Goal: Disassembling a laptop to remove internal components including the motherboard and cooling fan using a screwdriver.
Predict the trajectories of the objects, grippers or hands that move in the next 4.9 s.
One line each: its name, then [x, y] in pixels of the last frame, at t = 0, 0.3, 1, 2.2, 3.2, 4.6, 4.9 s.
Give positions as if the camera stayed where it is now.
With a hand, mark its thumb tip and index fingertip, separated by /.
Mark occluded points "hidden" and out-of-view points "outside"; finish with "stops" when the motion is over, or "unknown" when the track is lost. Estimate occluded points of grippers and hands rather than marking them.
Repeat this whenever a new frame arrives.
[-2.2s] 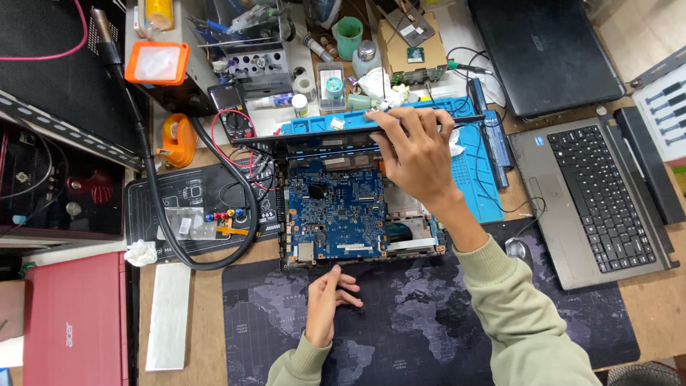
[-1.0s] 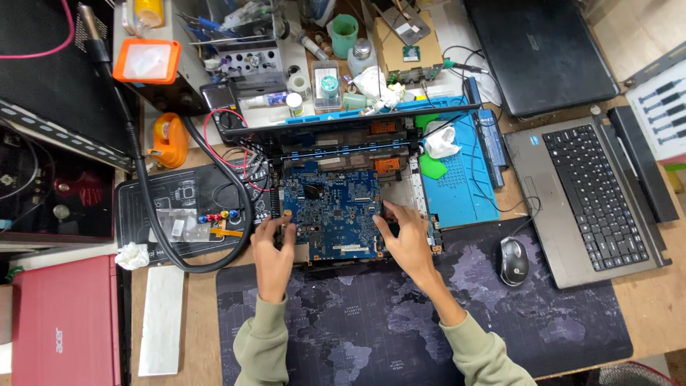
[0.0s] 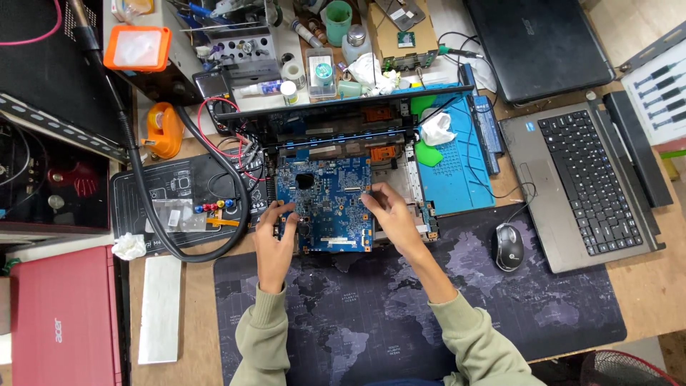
blue laptop motherboard: [325, 204] [325, 204] [444, 226] [579, 152] stops
black cooling fan with heatsink: hidden hidden [348, 199] [348, 199] [339, 203] [555, 186] [564, 176]
left hand: [293, 211]/[295, 203] [287, 210]/[292, 202] [370, 199]/[380, 196] [476, 209]/[482, 203] [337, 214]/[324, 196] [483, 213]/[490, 203] [501, 209]/[505, 203]
right hand: [363, 196]/[366, 192] [365, 193]/[369, 191] [497, 219]/[492, 212] [616, 186]/[617, 190] [382, 166]/[383, 157] [586, 182]/[582, 172] [595, 178]/[596, 168]

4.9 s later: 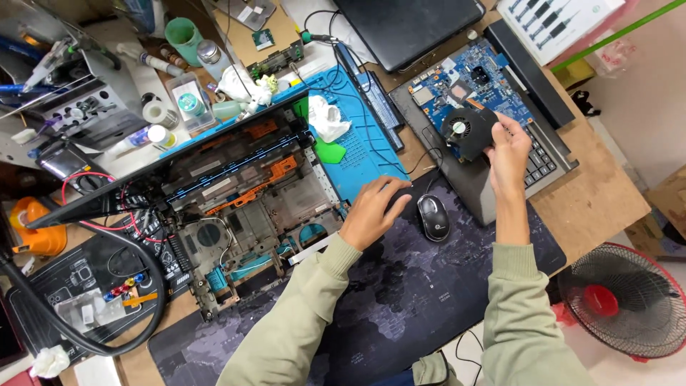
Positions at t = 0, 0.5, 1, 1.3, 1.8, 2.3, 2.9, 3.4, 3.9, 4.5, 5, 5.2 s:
left hand: [408, 195]/[412, 185] [377, 195]/[379, 183] [254, 247]/[242, 236] [220, 263]/[213, 258] [222, 262]/[220, 259] [227, 250]/[228, 253] [222, 254]/[218, 263] [206, 254]/[203, 254] [136, 252]/[140, 249] [83, 125]/[64, 120] [93, 111]/[96, 117] [76, 111]/[83, 115]
right hand: [495, 124]/[494, 113] [483, 125]/[499, 106] [370, 123]/[364, 119] [284, 183]/[274, 181] [248, 266]/[246, 265] [243, 268]/[250, 261] [248, 265]/[249, 259] [245, 257]/[241, 256] [221, 160]/[207, 149] [237, 148]/[231, 133] [242, 144]/[238, 133] [242, 147]/[238, 136]

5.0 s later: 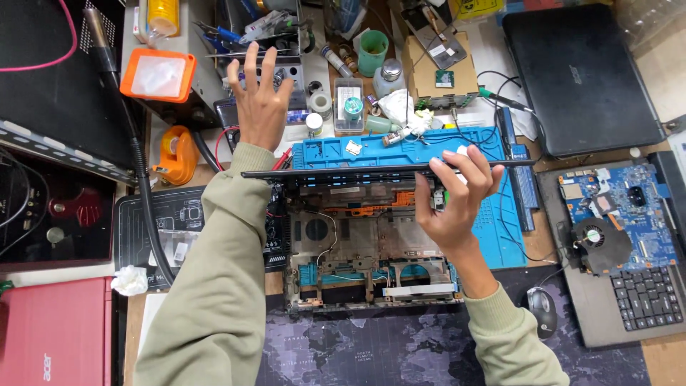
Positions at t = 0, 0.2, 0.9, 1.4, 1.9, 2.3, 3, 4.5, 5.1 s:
thin metal tweezers: [252, 56] [253, 57] [251, 55] [232, 94] [224, 279] [339, 297] [408, 260] [410, 266] [396, 263]
left hand: [282, 83]/[285, 90] [275, 79]/[279, 84] [283, 79]/[286, 85] [219, 93]/[221, 96] [207, 272]/[207, 272] [336, 288]/[334, 284] [320, 261]/[316, 261] [292, 243]/[289, 244] [315, 252]/[316, 254]
right hand: [422, 174]/[434, 166] [421, 177]/[434, 168] [422, 177]/[432, 168] [419, 184]/[432, 169] [405, 229]/[415, 207] [350, 303]/[339, 281] [406, 263]/[388, 260] [405, 259]/[384, 259] [400, 258]/[381, 247]

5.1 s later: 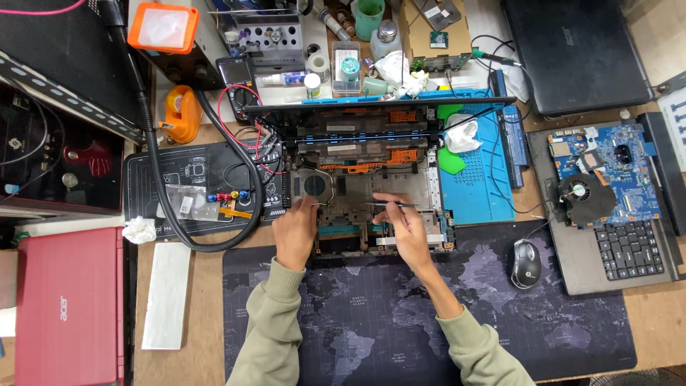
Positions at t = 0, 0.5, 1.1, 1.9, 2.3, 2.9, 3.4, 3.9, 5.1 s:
thin metal tweezers: [388, 204] [360, 175] [357, 184] [356, 184] [355, 182] [355, 183] [358, 182] [358, 183] [365, 171]
thin white antenna cable: [328, 200] [329, 198] [329, 194] [328, 195] [329, 194] [332, 192] [333, 190] stops
left hand: [313, 203]/[315, 206] [318, 204]/[318, 202] [316, 205]/[316, 205] [313, 204]/[315, 204] [313, 204]/[315, 204] [315, 204]/[316, 205] [316, 204]/[317, 205] [319, 205]/[318, 207] [328, 198]/[328, 198]
right hand: [393, 202]/[375, 193] [355, 181]/[351, 171] [351, 187]/[349, 182] [346, 188]/[345, 182] [346, 192]/[344, 182] [345, 191]/[344, 179] [345, 193]/[344, 182] [343, 194]/[342, 186] [356, 180]/[355, 169]

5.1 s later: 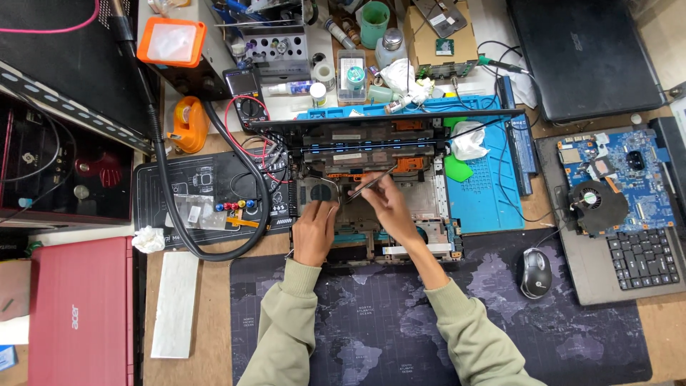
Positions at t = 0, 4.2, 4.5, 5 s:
thin metal tweezers: [372, 181] [405, 215] [405, 215] [400, 211]

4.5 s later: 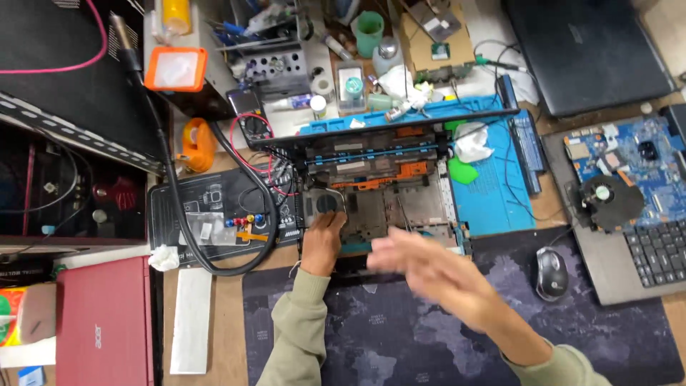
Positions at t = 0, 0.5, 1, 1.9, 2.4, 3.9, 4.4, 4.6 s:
thin metal tweezers: [404, 214] [404, 214] [400, 198] [374, 189] [363, 190] [350, 185] [357, 181] [356, 179]
thin white antenna cable: [344, 205] [339, 198] [342, 204] [330, 205] [323, 205] [331, 204] [336, 192] [339, 186]
left hand: [333, 223]/[343, 218] [345, 210]/[344, 208] [344, 210]/[342, 209] [332, 207]/[331, 215] [339, 210]/[327, 204] [317, 203]/[318, 195] [320, 205]/[325, 193] [320, 206]/[325, 191]
right hand: [413, 276]/[383, 239] [396, 216]/[404, 201] [396, 205]/[397, 201] [366, 193]/[362, 188] [357, 191]/[353, 190] [349, 185]/[348, 182] [355, 183]/[356, 178] [359, 182]/[359, 176]

